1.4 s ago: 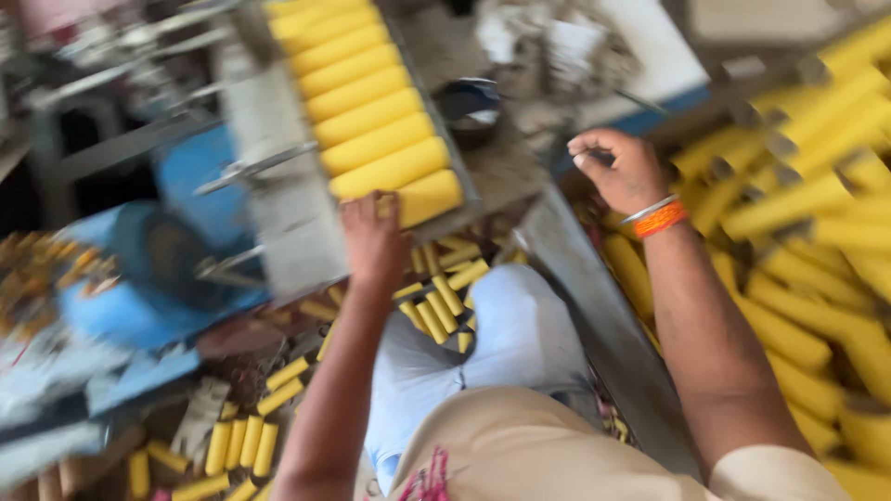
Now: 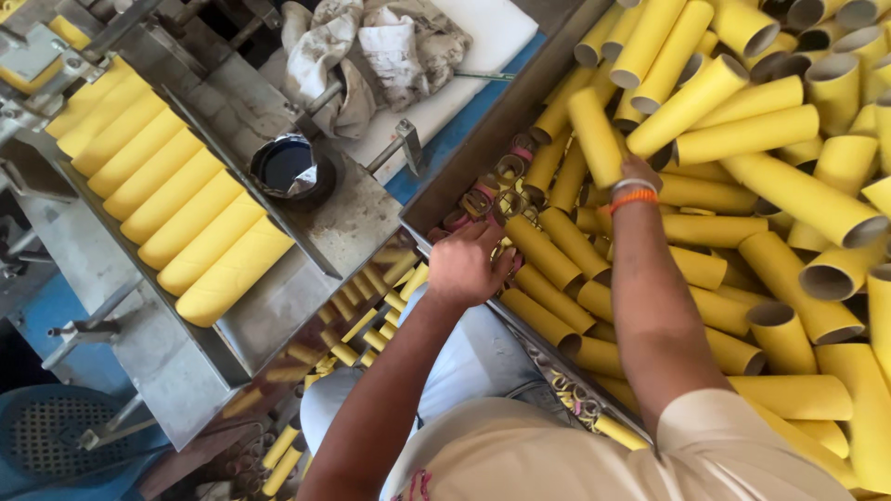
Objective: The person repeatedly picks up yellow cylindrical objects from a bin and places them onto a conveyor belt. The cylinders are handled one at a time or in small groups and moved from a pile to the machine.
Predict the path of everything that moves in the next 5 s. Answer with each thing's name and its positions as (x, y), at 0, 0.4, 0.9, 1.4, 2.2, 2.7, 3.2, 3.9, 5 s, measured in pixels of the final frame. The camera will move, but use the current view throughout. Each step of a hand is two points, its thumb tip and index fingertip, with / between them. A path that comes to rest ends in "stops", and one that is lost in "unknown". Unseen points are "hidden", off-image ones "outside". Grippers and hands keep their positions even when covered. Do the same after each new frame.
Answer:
pair of yellow cardboard tubes: (599, 136) (556, 159) (265, 250) (238, 284) (188, 269) stops
pair of yellow cardboard tubes: hidden hidden hidden hidden hidden (589, 48) (567, 191) (197, 313) (151, 294)
left hand: (511, 253)/(502, 236) (482, 279)/(443, 223) (278, 294)/(250, 265) (267, 322)/(235, 291) (499, 259)/(477, 238) (499, 253)/(480, 239) (497, 270)/(488, 239) (262, 311)/(225, 286) (474, 252)/(462, 237)
right hand: (632, 145)/(627, 144) (620, 144)/(622, 133) (281, 210)/(259, 186) (381, 217)/(370, 186) (573, 133)/(563, 115) (622, 67)/(616, 61) (604, 179)/(609, 170) (262, 222)/(241, 197) (519, 202)/(511, 184)

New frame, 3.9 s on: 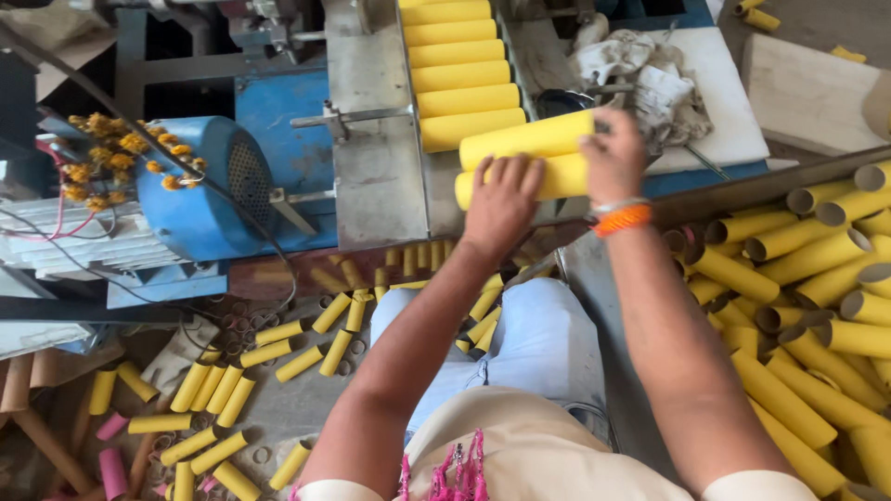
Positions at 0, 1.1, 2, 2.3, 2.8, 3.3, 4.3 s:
pair of yellow cardboard tubes: (526, 159) (493, 123) stops
pair of yellow cardboard tubes: hidden hidden (659, 328) (758, 253) (513, 163) (487, 171) (477, 106)
left hand: (532, 197)/(538, 159) (697, 284)/(691, 268) (691, 285)/(699, 265) (682, 257)/(682, 219) (524, 198)/(533, 161) (495, 207)/(504, 172) (691, 342)/(696, 325)
right hand: (582, 140)/(593, 113) (690, 286)/(695, 268) (646, 289)/(650, 283) (812, 245)/(812, 221) (556, 137)/(559, 115) (680, 208)/(687, 196) (690, 375)/(704, 361)

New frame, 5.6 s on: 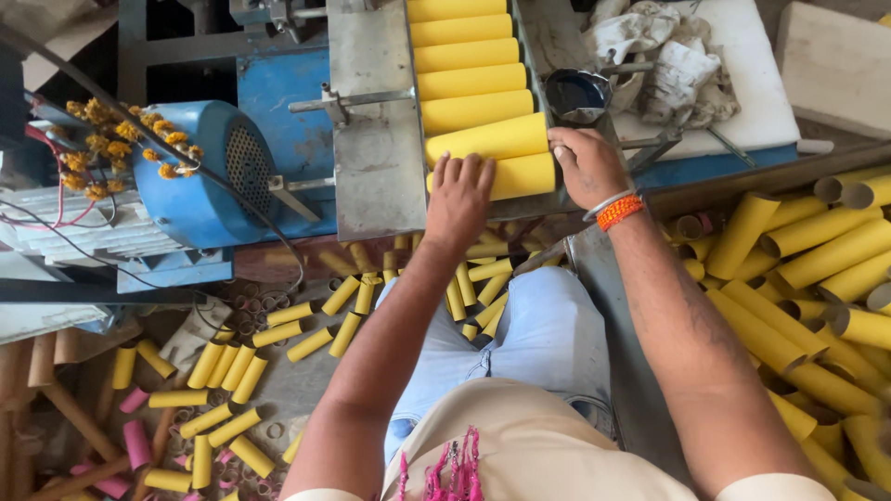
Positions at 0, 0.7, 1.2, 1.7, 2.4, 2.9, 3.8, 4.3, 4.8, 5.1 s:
pair of yellow cardboard tubes: (490, 157) (478, 122) stops
pair of yellow cardboard tubes: hidden hidden hidden (674, 291) (742, 206) (497, 142) (480, 122) stops
single yellow cardboard tube: hidden hidden hidden hidden hidden hidden (697, 286) (684, 273) (704, 267) (752, 214)
left hand: (479, 190)/(488, 158) (655, 282)/(679, 250) (685, 322)/(691, 305) (684, 316)/(690, 299) (662, 270)/(662, 211) (504, 180)/(510, 144) (622, 274)/(639, 241) (649, 332)/(662, 300) (658, 337)/(676, 299) (678, 274)/(700, 199)
right hand: (559, 147)/(550, 133) (726, 327)/(736, 302) (659, 314)/(652, 284) (686, 344)/(676, 319) (789, 198)/(806, 189) (543, 112)/(552, 118) (739, 302)/(764, 287) (719, 292)/(714, 266) (758, 265)/(760, 263) (833, 204)/(816, 200)

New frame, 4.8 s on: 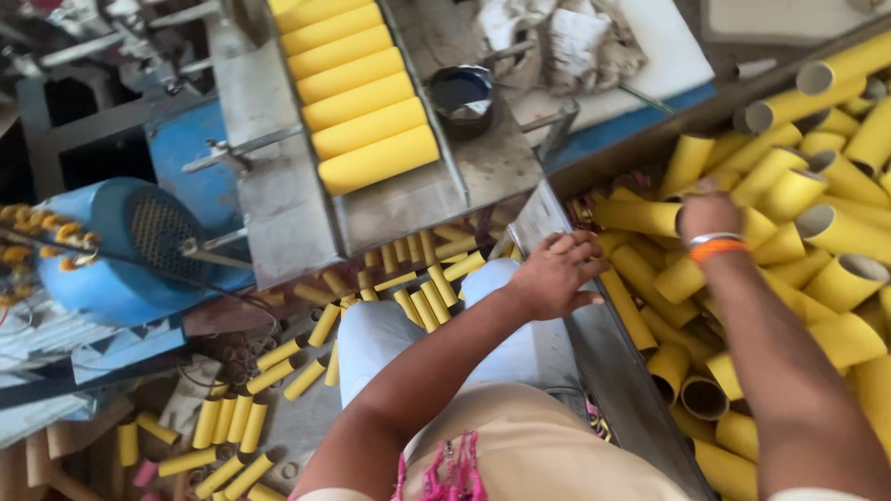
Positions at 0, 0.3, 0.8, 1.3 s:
single yellow cardboard tube: (640, 217) (631, 173) (397, 189) (385, 171)
left hand: (602, 305)/(609, 262) (588, 246)/(580, 171) (400, 196)/(399, 157) (479, 211)/(475, 165)
right hand: (690, 202)/(692, 199) (712, 138)/(696, 138) (464, 180)/(477, 120) (672, 223)/(698, 188)

